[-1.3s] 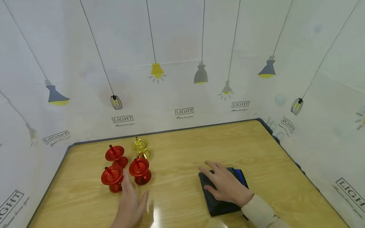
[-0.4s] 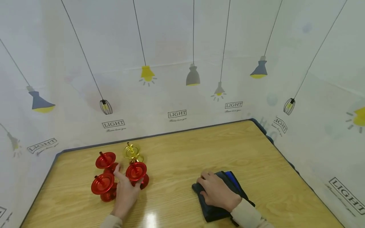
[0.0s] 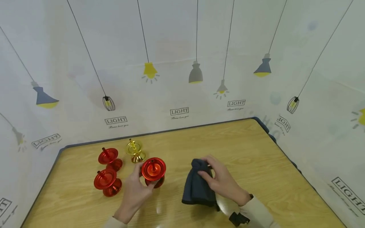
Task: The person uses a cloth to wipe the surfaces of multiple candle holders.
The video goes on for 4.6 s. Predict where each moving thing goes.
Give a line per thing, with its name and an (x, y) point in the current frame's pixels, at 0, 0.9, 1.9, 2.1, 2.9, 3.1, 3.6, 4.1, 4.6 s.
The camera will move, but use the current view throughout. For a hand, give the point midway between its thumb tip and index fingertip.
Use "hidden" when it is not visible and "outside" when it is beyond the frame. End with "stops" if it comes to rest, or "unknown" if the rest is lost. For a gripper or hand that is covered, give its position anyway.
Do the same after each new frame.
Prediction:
red metal candle holder: (154, 172) (175, 178) (170, 196) (166, 199) (173, 176) (173, 177) (167, 184) (168, 186) (168, 179)
dark blue-gray cloth: (199, 185) (197, 188) (191, 204) (188, 206) (189, 191) (187, 191) (185, 196) (185, 198) (182, 191)
left hand: (154, 169) (178, 176) (177, 191) (173, 190) (176, 176) (176, 175) (173, 181) (173, 179) (172, 176)
right hand: (196, 166) (198, 166) (188, 179) (187, 180) (193, 164) (191, 165) (186, 171) (187, 173) (186, 166)

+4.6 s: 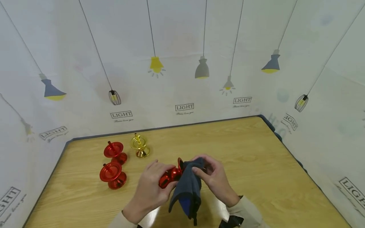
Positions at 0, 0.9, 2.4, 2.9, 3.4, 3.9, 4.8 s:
red metal candle holder: (173, 174) (175, 175) (175, 179) (177, 185) (177, 177) (175, 186) (176, 183)
dark blue-gray cloth: (188, 187) (190, 187) (191, 191) (194, 196) (192, 188) (194, 197) (195, 193)
left hand: (178, 172) (178, 174) (179, 176) (182, 182) (179, 176) (181, 184) (183, 183)
right hand: (191, 162) (191, 162) (194, 165) (195, 170) (196, 163) (193, 170) (193, 167)

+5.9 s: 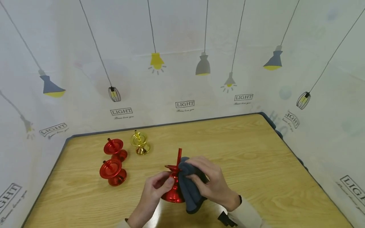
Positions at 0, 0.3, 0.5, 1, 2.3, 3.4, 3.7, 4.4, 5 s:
red metal candle holder: (175, 181) (175, 180) (176, 177) (174, 179) (182, 179) (181, 176) (182, 176) (181, 173) (178, 175)
dark blue-gray cloth: (190, 186) (192, 185) (191, 181) (190, 183) (196, 181) (195, 179) (195, 179) (194, 174) (190, 178)
left hand: (178, 174) (178, 174) (180, 173) (179, 170) (184, 172) (183, 170) (186, 171) (183, 166) (180, 168)
right hand: (186, 165) (186, 163) (186, 163) (186, 162) (191, 161) (191, 159) (191, 160) (188, 156) (186, 159)

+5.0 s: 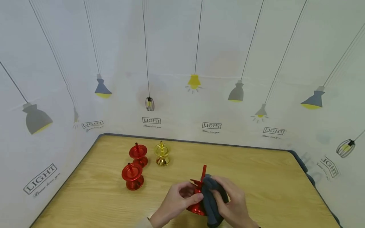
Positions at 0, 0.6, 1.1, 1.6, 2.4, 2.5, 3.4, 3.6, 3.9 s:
dark blue-gray cloth: (211, 200) (214, 202) (216, 202) (218, 203) (214, 198) stops

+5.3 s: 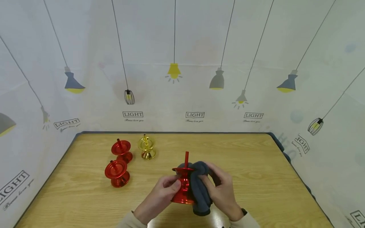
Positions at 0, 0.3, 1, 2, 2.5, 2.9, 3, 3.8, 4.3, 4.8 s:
red metal candle holder: (185, 183) (177, 171) (183, 178) (181, 180) (180, 177) (180, 179) (180, 178) (181, 178) (180, 183) (181, 183)
dark blue-gray cloth: (200, 188) (203, 186) (197, 202) (196, 201) (193, 200) (195, 199) (196, 197) (196, 197) (197, 203) (197, 204)
left hand: (188, 175) (179, 165) (184, 170) (183, 172) (183, 172) (181, 170) (180, 170) (180, 171) (182, 174) (184, 177)
right hand: (199, 166) (206, 165) (194, 179) (194, 175) (192, 174) (193, 173) (192, 172) (193, 174) (194, 176) (194, 179)

